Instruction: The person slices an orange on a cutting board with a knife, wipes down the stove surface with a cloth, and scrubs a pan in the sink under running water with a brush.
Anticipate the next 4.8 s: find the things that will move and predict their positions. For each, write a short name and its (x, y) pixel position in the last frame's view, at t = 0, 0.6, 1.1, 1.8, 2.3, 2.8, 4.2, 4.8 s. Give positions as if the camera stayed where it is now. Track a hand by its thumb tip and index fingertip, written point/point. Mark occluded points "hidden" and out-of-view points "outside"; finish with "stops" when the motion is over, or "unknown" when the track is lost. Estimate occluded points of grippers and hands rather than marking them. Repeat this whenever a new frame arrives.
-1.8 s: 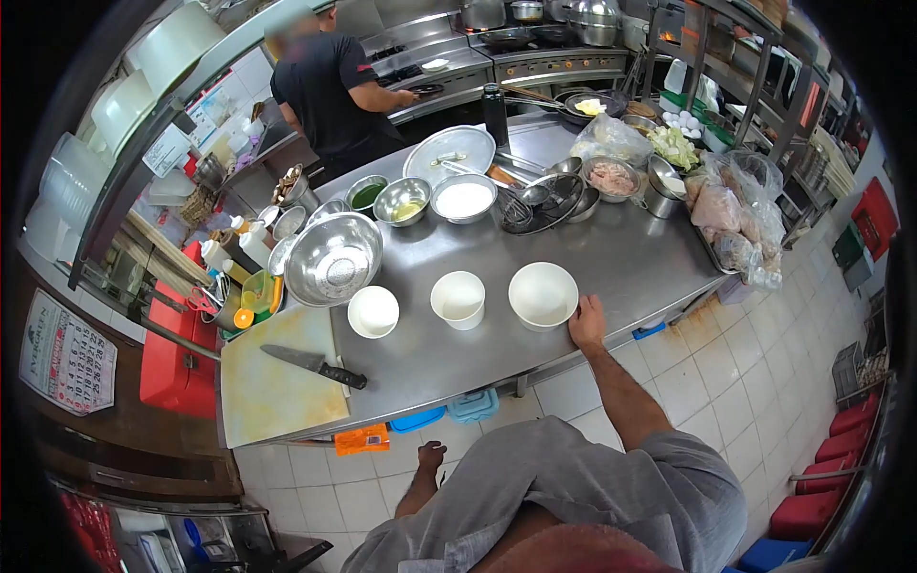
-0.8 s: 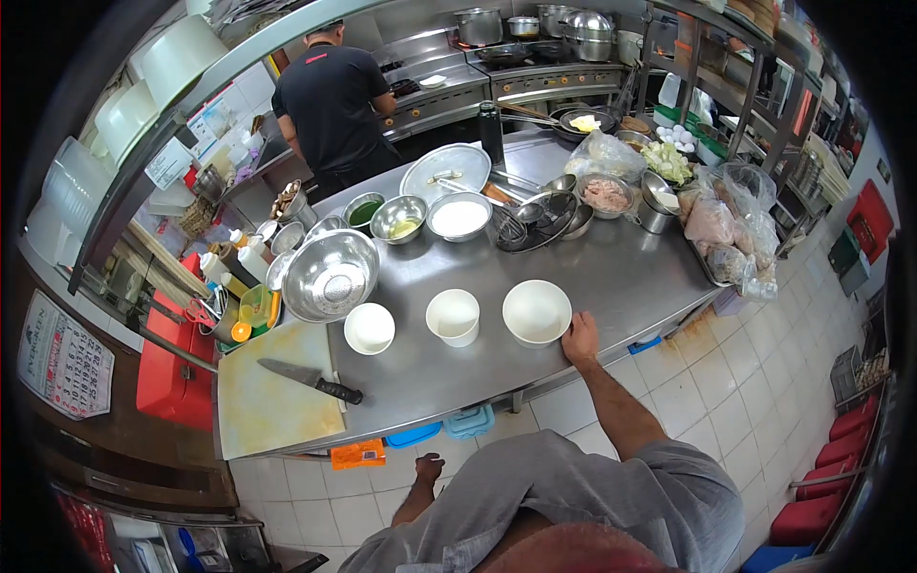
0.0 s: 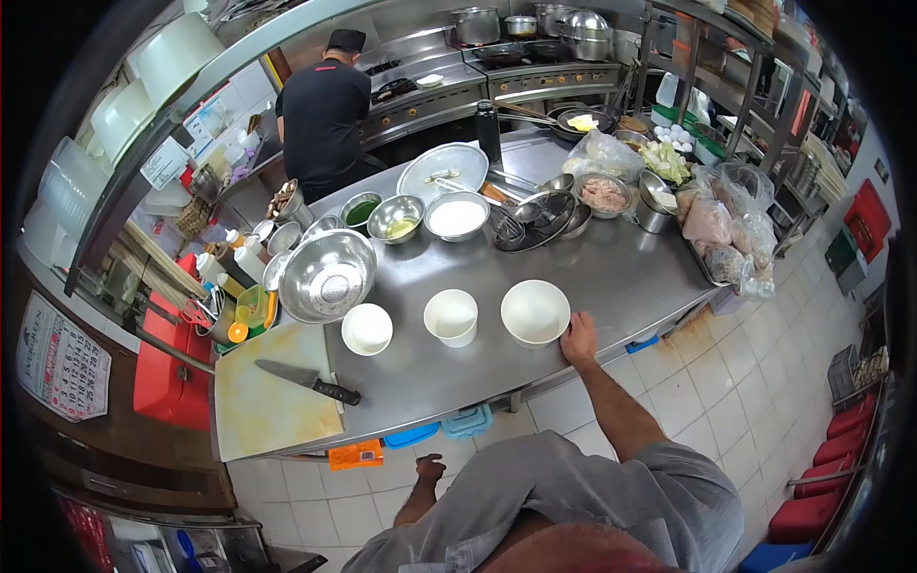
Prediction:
left hand: (444, 467)/(443, 457) (444, 458)/(443, 457) (442, 461)/(441, 458) (442, 465)/(442, 458) (444, 463)/(446, 460) (446, 459)/(446, 457) (428, 471)/(428, 472) (481, 476)/(479, 475)
right hand: (568, 326)/(568, 319) (568, 325)/(569, 320) (569, 325)/(570, 322) (568, 323)/(569, 319) (568, 326)/(570, 321) (568, 325)/(569, 320) (599, 300)/(605, 289) (506, 136)/(526, 116)

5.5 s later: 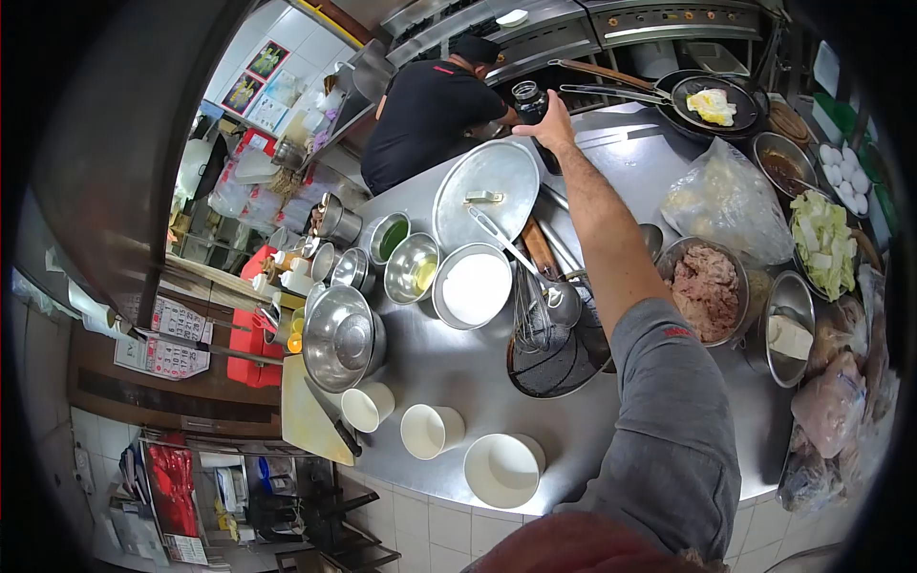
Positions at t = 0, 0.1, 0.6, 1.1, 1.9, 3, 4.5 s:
black metal bottle: (539, 125) (540, 125) (569, 126) (597, 555) hidden hidden outside
left hand: (498, 530)/(500, 529) (498, 532)/(500, 531) (500, 528)/(503, 525) (494, 499)/(494, 495) (518, 506)/(518, 502) (531, 491)/(531, 486) (514, 506)/(516, 499)
right hand: (517, 131)/(555, 90) (524, 131)/(553, 95) (548, 127)/(575, 83) outside unknown

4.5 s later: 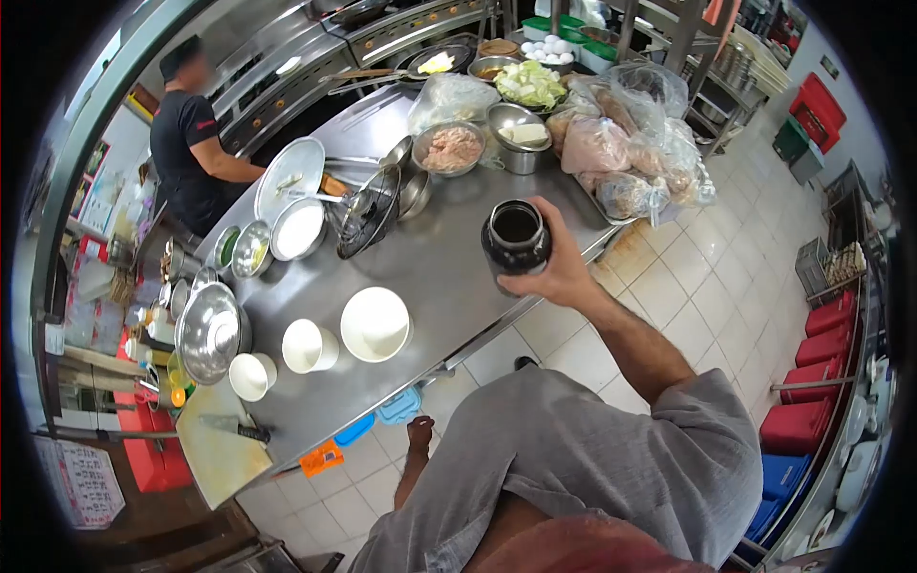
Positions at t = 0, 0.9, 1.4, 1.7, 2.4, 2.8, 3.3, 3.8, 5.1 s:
black metal bottle: (516, 248) (521, 241) (506, 227) (493, 247) (494, 318) (503, 334) (505, 346) (518, 388) (519, 442)
right hand: (507, 287)/(526, 199) (507, 262)/(533, 212) (491, 272)/(511, 183) (476, 305)/(482, 169) (457, 397)/(429, 215) (452, 401)/(417, 244) (420, 379)/(423, 233) (454, 415)/(431, 298) (319, 555)/outside

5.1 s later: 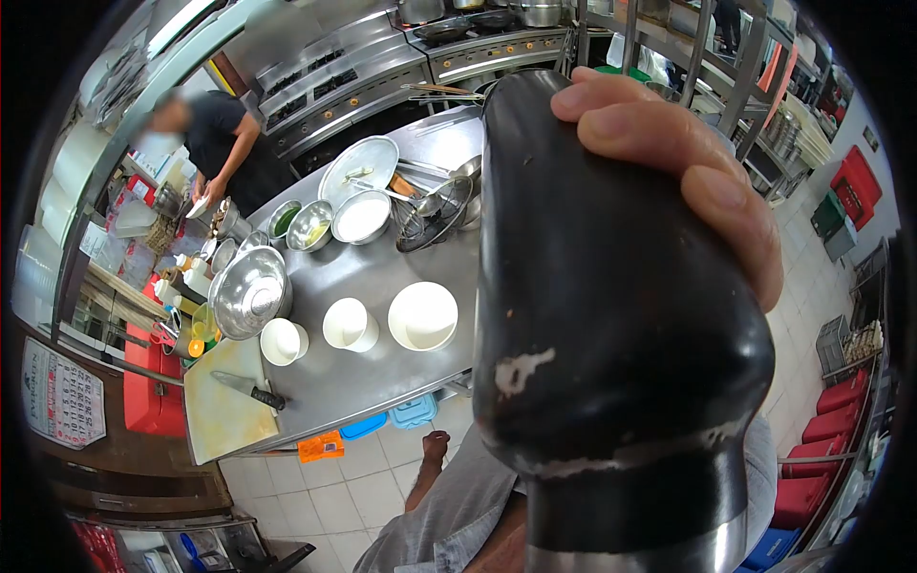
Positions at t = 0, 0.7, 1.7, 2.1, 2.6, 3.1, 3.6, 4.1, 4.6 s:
black metal bottle: (619, 329) (532, 297) (431, 100) (447, 121) (453, 129) stops
left hand: (449, 435)/(446, 433) (443, 435)/(442, 433) (475, 465)/(473, 466) (508, 482)/(506, 484) (496, 476)/(493, 477) (474, 492)/(472, 492) (393, 544)/(389, 544) (260, 483)/(248, 483) (204, 385)/(189, 381)
right hand: (554, 288)/(675, 160) (506, 254)/(607, 131) (418, 107)/(434, 73) (432, 118)/(448, 98) (440, 124)/(460, 108) (401, 114)/(412, 102) (274, 418)/(260, 403) (263, 417)/(249, 398) (259, 413)/(246, 395)

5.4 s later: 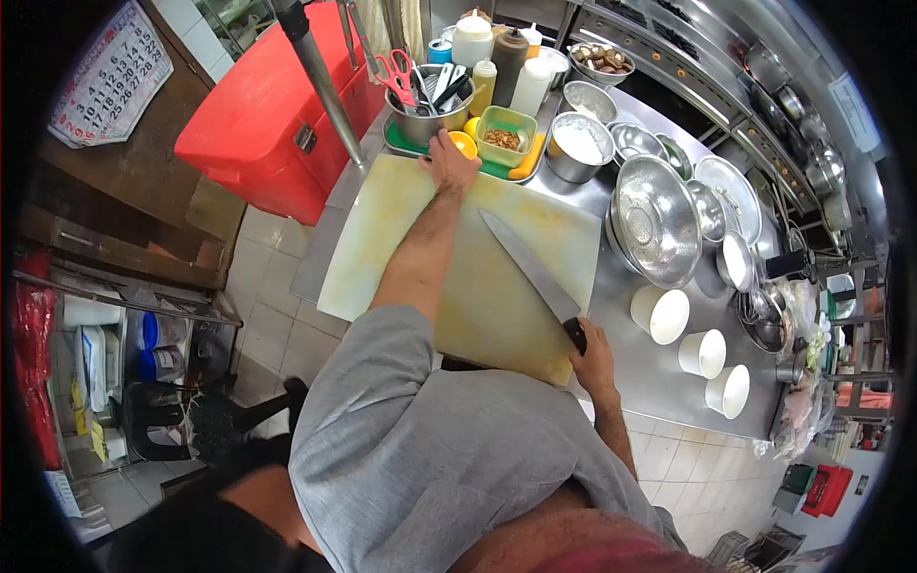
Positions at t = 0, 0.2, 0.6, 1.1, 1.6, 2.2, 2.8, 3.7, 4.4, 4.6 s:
large black-handled knife: (534, 278) (539, 283) (516, 259) (516, 283) (513, 283) (506, 291) (496, 283) (492, 275) (483, 270) (517, 314)
orange half: (460, 146) (452, 155) (454, 250) (481, 259) (485, 260) (490, 262) (486, 260) (482, 259) (479, 258) (475, 255)
left hand: (473, 162)/(443, 132) (465, 166)/(433, 140) (466, 267)/(445, 221) (491, 273)/(476, 240) (484, 266)/(477, 245) (490, 269)/(485, 250) (486, 266)/(482, 250) (480, 263)/(476, 245) (475, 259)/(470, 242) (466, 255)/(462, 239)
right hand: (574, 351)/(582, 322) (577, 349)/(584, 325) (559, 341)/(560, 312) (551, 352)/(548, 327) (555, 367)/(558, 334) (561, 385)/(555, 349) (551, 372)/(543, 334) (542, 350)/(535, 317) (533, 341)/(525, 310) (565, 374)/(561, 343)

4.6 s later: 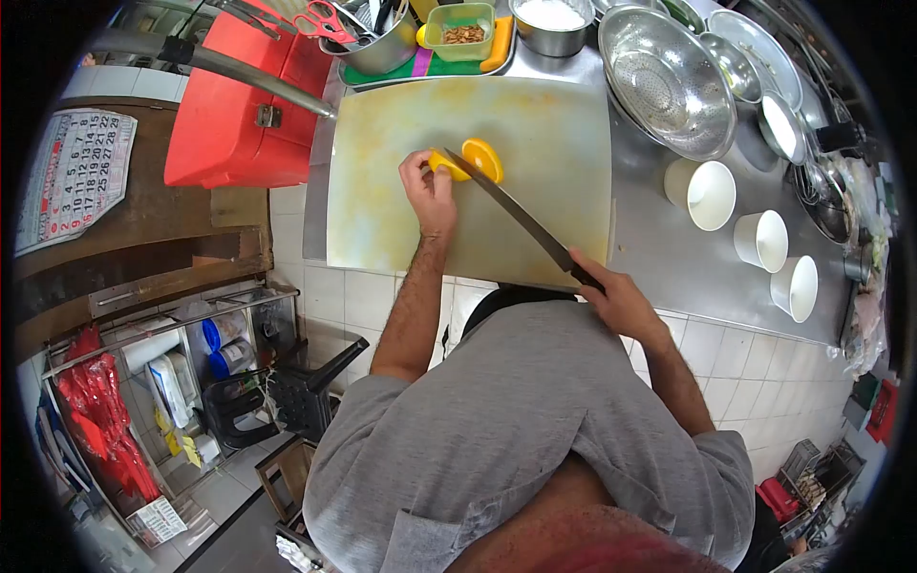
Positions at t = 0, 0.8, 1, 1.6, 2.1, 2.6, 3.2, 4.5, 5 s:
large black-handled knife: (521, 218) (588, 187) (586, 196) (539, 199) (537, 200) (578, 193) (546, 202) (522, 213) (556, 184)
orange half: (449, 166) (424, 111) (422, 66) stops
round orange slice: (483, 159) (483, 159) (483, 159) (494, 163) (488, 162) (497, 171) (470, 183) (458, 170) (469, 172)
left hand: (443, 168)/(433, 153) (443, 122)/(408, 98) (443, 74)/(406, 60) (499, 185)/(486, 146) (498, 182)/(484, 144) (493, 181)/(510, 133) (479, 197)/(460, 153) (478, 175)/(466, 148) (499, 170)/(493, 141)
right hand: (585, 281)/(574, 244) (618, 283)/(624, 244) (615, 290)/(623, 251) (599, 288)/(589, 246) (594, 281)/(582, 239) (614, 286)/(617, 241) (592, 285)/(588, 242) (582, 296)/(570, 254) (595, 279)/(596, 233)

